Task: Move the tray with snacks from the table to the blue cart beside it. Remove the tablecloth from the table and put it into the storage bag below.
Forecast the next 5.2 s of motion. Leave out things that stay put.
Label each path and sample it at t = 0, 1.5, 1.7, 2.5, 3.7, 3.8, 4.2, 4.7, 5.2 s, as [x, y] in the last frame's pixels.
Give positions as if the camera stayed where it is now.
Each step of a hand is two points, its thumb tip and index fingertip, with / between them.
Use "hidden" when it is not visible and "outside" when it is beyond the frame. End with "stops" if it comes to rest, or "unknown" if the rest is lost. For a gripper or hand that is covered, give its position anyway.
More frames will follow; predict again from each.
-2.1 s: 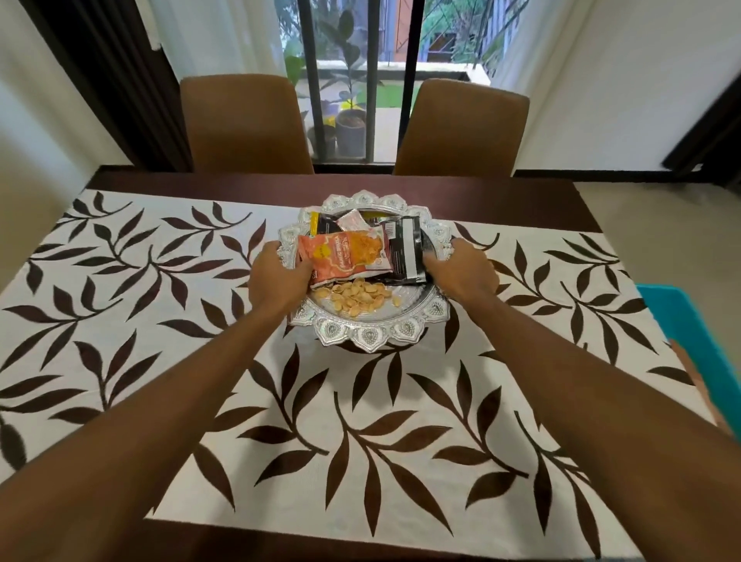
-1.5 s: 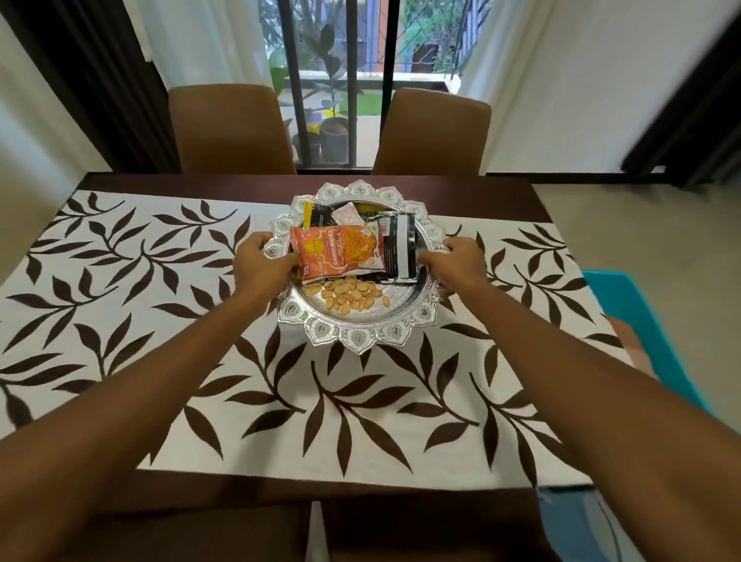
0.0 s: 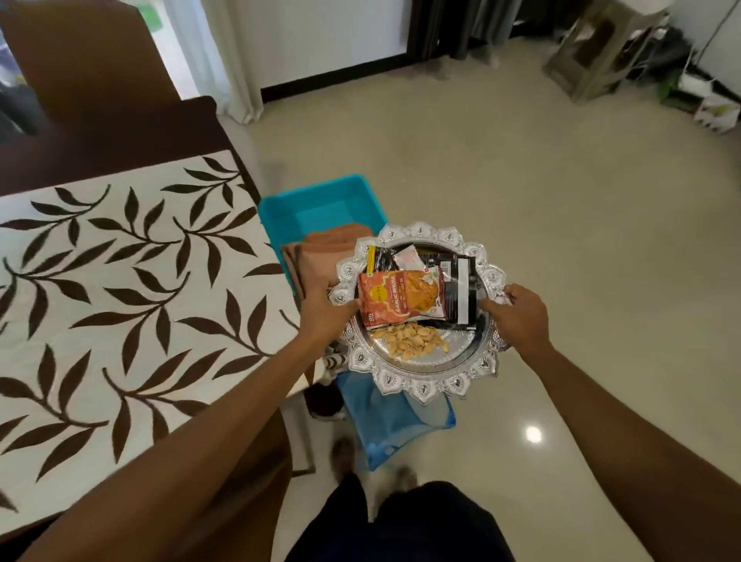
silver tray with snacks: [419, 311] [317, 162] [317, 172] [315, 202] stops
brown and white leaf-patterned tablecloth: [127, 313] [127, 313] [127, 313] [127, 313] [127, 313] [127, 313] [127, 313] outside outside
peach tablecloth with white stripe: [322, 255] hidden [347, 275] stops
right hand: [479, 299]/[496, 307] [357, 176]/[360, 170] [356, 182]/[363, 182] [357, 202]/[368, 207] [339, 285]/[336, 283] [308, 301]/[303, 292] [204, 363]/[224, 323] [35, 409]/[80, 357] [8, 450]/[64, 391]

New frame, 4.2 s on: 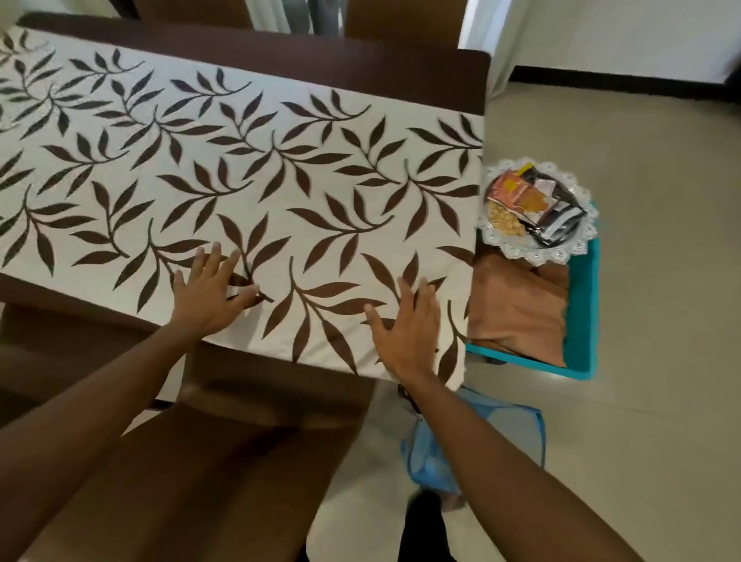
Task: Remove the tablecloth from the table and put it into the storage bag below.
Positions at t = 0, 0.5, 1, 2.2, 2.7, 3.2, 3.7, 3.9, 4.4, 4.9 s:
brown and white leaf-patterned tablecloth: [232, 185] [199, 187] [218, 189] [179, 184] [202, 192] [222, 202] [234, 204] [230, 203] [234, 215] [234, 198]
left hand: [255, 287]/[234, 251] [208, 271]/[205, 245] [189, 271]/[197, 248] outside [121, 258]/[124, 270] [27, 220]/[31, 215] [141, 259]/[147, 269] [124, 274]/[137, 279] [110, 241]/[107, 171] [116, 234]/[109, 176]
right hand: [368, 308]/[400, 282] [243, 261]/[285, 239] [212, 278]/[260, 257] [165, 261]/[198, 221] [146, 229]/[199, 220] [163, 253]/[199, 221] [172, 234]/[196, 221] [149, 244]/[193, 224] [171, 276]/[165, 232] [169, 211]/[170, 188]

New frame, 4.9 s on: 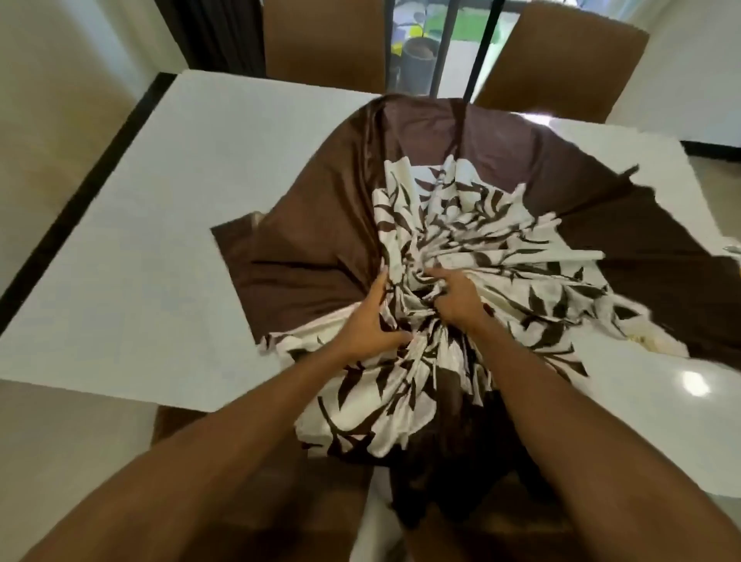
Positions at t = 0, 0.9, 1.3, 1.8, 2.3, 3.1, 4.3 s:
brown and white leaf-patterned tablecloth: [434, 272] [406, 272] [415, 272] [404, 283] [414, 279] [424, 251] [410, 311]
left hand: [414, 336]/[386, 267] [348, 267]/[378, 260] [398, 335]/[403, 314] [364, 312]/[348, 285] [433, 279]/[399, 247] [460, 276]/[462, 274] [445, 327]/[429, 267]
right hand: [443, 303]/[426, 274] [391, 404]/[424, 369] [559, 251]/[558, 208] [452, 288]/[456, 266] [448, 245]/[463, 245] [482, 229]/[456, 244] [446, 345]/[455, 289]

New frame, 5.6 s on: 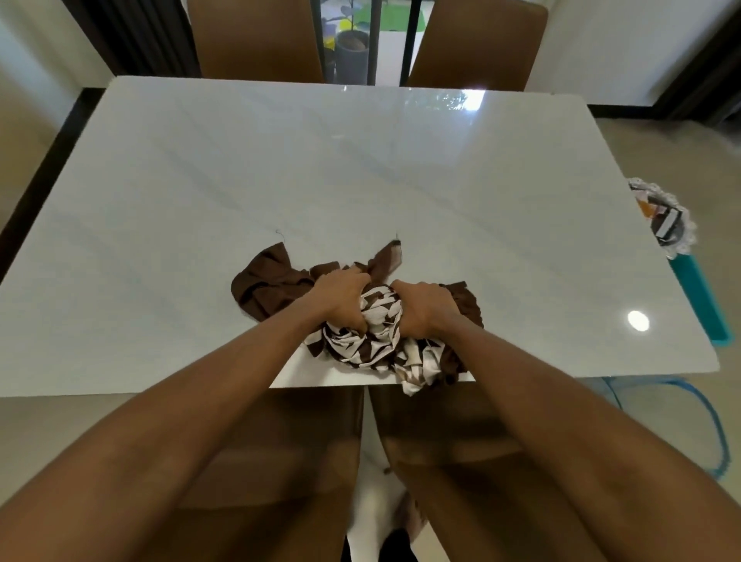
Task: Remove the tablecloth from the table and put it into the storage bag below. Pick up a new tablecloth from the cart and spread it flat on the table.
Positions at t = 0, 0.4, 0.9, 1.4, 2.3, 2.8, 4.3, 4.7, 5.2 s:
brown and white leaf-patterned tablecloth: [365, 315] [451, 372] outside outside [605, 424] [630, 438] stops
blue mesh storage bag: [660, 417] [660, 417] [660, 417] [660, 417] [645, 430] [650, 435] [631, 457] stops
left hand: [367, 332]/[365, 293] [477, 390]/[472, 336] outside/[728, 464] [693, 452]/[666, 433] [610, 417]/[606, 411] [627, 435]/[624, 424] [707, 326]/[699, 323] [649, 312]/[599, 301] [664, 337]/[602, 318]
right hand: [387, 323]/[393, 301] [498, 385]/[495, 349] outside outside [648, 409]/[643, 408] [721, 446]/[710, 432] outside/[736, 345] [676, 316]/[686, 307] [684, 313]/[678, 306]

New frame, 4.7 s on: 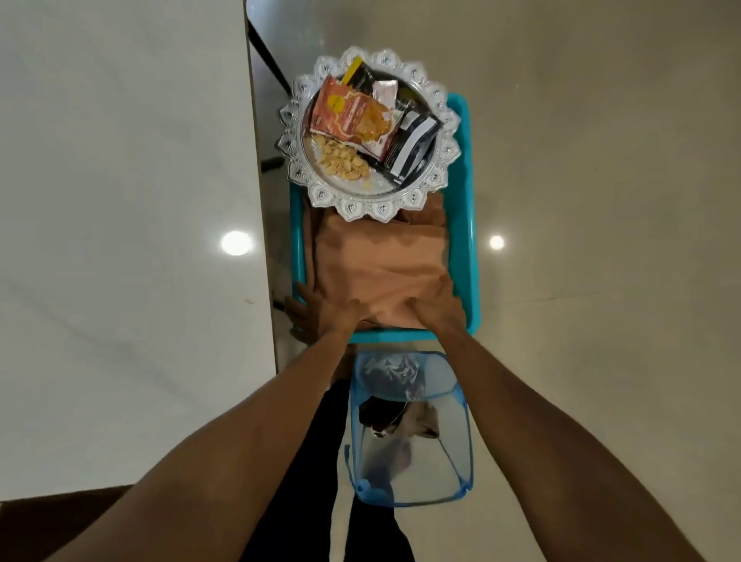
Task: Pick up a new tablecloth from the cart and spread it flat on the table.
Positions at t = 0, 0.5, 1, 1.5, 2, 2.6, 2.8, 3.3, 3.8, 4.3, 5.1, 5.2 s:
silver tray with snacks: [368, 134] [368, 134] [368, 134] [368, 134] [391, 154] [386, 156] [388, 158] [288, 176] stops
peach tablecloth with white stripe: [379, 264] [380, 266] [396, 271] [413, 284] [417, 287] [457, 323] [465, 329] [506, 368] [325, 446] outside outside outside
left hand: [358, 299]/[295, 285] [374, 333]/[293, 310] [362, 337]/[291, 310] [311, 298]/[301, 282] [369, 221]/[367, 211] [345, 213]/[349, 204] [345, 211]/[350, 206] [372, 246]/[362, 225] [294, 496]/[230, 416] outside outside outside
right hand: [408, 298]/[446, 275] [420, 293]/[437, 273] [446, 284]/[450, 264] [472, 294]/[472, 277] [464, 294]/[465, 266] [513, 318]/[494, 294] [519, 324]/[508, 295] [548, 355]/[545, 316] [273, 356]/[290, 281] outside outside outside

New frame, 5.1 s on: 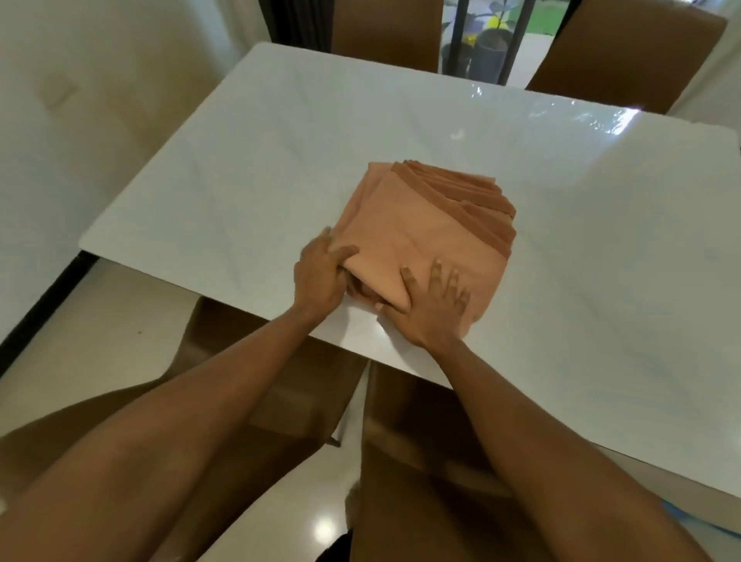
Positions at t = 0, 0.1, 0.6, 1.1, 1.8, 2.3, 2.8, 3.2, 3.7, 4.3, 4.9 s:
peach tablecloth with white stripe: [423, 241] [405, 236] [328, 208] [310, 187] [377, 237] [387, 230] [399, 233] [465, 230] [456, 230] [399, 230] [327, 228]
left hand: [345, 262]/[352, 248] [329, 243]/[320, 230] [273, 223]/[271, 221] [387, 178]/[397, 161] [311, 287]/[297, 253] [327, 206]/[331, 178] [410, 263]/[406, 235] [466, 259]/[468, 234] [459, 201]/[458, 219] [327, 242]/[328, 229] [214, 215]/[206, 195]
right hand: [380, 303]/[407, 261] [358, 304]/[385, 259] [295, 271]/[309, 244] [396, 181]/[378, 182] [363, 289]/[373, 268] [309, 262]/[346, 249] [424, 283]/[449, 260] [506, 290]/[544, 284] [462, 231]/[457, 225] [348, 169]/[388, 165] [318, 194]/[332, 182]

